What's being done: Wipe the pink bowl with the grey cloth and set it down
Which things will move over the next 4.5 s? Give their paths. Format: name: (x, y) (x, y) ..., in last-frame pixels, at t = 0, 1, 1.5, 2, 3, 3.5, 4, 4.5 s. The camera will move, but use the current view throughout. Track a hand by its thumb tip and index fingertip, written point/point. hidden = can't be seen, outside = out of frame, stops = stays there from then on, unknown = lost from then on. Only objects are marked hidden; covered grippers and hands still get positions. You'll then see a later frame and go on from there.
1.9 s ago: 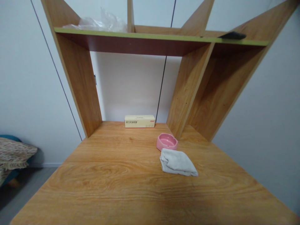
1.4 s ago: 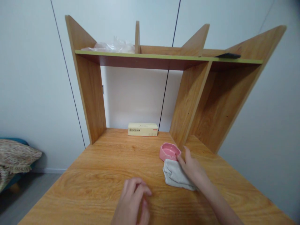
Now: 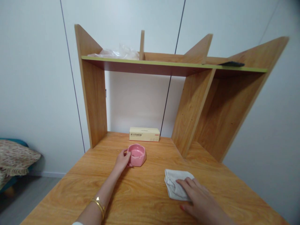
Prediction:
pink bowl: (136, 155) (126, 151) (120, 149) (121, 151) stops
grey cloth: (179, 184) (137, 178) (116, 172) (115, 175) stops
right hand: (188, 204)/(177, 183) (137, 187)/(130, 183) (113, 183)/(107, 180) (130, 164)/(128, 162) (141, 167)/(137, 166) (141, 168)/(137, 166) stops

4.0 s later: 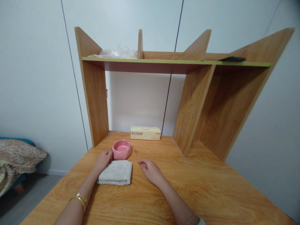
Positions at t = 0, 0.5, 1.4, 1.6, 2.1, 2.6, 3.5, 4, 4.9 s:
grey cloth: (115, 172) (115, 172) (115, 172) (115, 172) (115, 172) (115, 172) (115, 172) (123, 173) (152, 171)
left hand: (112, 151)/(111, 161) (113, 151)/(111, 161) (110, 150)/(110, 160) (112, 151)/(111, 161) (112, 151)/(112, 161) (112, 151)/(112, 161) (112, 151)/(112, 160) (115, 147)/(111, 147) (119, 147)/(121, 148)
right hand: (143, 166)/(138, 164) (142, 167)/(138, 164) (143, 167)/(138, 164) (143, 167)/(138, 165) (143, 167)/(138, 166) (143, 167)/(138, 167) (138, 165)/(139, 168) (135, 174)/(137, 174) (156, 149)/(154, 151)

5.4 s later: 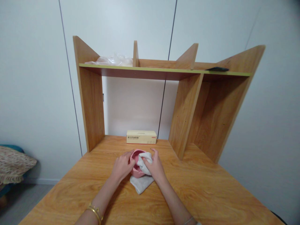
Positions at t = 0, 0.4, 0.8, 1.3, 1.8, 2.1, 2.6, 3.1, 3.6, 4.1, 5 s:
pink bowl: (138, 162) (144, 156) (141, 155) (142, 157) (141, 159) (142, 159) (141, 156) (143, 161) (141, 157) (143, 159) (144, 156)
left hand: (132, 160)/(136, 152) (141, 161)/(133, 147) (142, 162)/(136, 154) (143, 162)/(136, 149) (140, 165)/(135, 151) (143, 165)/(135, 149) (144, 164)/(136, 151) (143, 169)/(138, 153) (140, 164)/(135, 151) (142, 165)/(135, 148) (143, 165)/(134, 148)
right hand: (145, 157)/(150, 152) (151, 160)/(155, 151) (148, 158)/(153, 149) (150, 157)/(154, 150) (149, 157)/(157, 146) (150, 156)/(155, 147) (147, 156)/(152, 148) (151, 157)/(157, 146) (149, 157)/(154, 147) (152, 158)/(156, 147) (153, 155)/(157, 147)

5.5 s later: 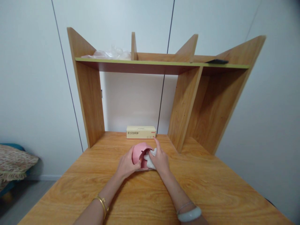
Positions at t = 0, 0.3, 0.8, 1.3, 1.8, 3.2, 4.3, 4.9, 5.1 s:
pink bowl: (142, 155) (143, 155) (142, 152) (143, 151) (141, 155) (144, 149) (143, 150) (129, 145) (140, 147)
grey cloth: (150, 161) (150, 164) (149, 162) (149, 163) (149, 163) (147, 165) (147, 167) (142, 176) (145, 176)
left hand: (140, 161)/(137, 147) (141, 157)/(135, 144) (142, 158)/(137, 147) (142, 157)/(134, 141) (138, 158)/(135, 144) (142, 157)/(135, 142) (143, 157)/(134, 143) (125, 145)/(121, 144) (134, 147)/(129, 143)
right hand: (150, 151)/(155, 139) (151, 152)/(154, 142) (150, 151)/(156, 142) (151, 151)/(153, 143) (150, 151)/(156, 139) (152, 151)/(153, 143) (150, 152)/(150, 145) (135, 167)/(141, 169) (146, 146)/(146, 142)

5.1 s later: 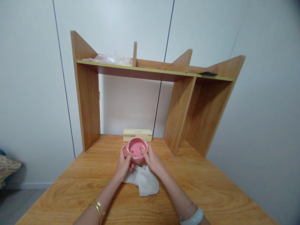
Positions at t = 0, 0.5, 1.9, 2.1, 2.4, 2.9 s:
pink bowl: (137, 150) (163, 157) stops
grey cloth: (143, 179) (143, 179) (159, 179) (165, 180) (147, 176) (155, 180)
left hand: (132, 150)/(127, 146) (136, 156)/(136, 169) (161, 189)/(171, 188) (168, 202)/(179, 190) (137, 163)/(142, 162) (130, 161)/(134, 163)
right hand: (144, 149)/(144, 145) (171, 154)/(169, 157) (184, 178)/(186, 168) (189, 172)/(193, 160) (151, 168)/(152, 151) (167, 188)/(156, 184)

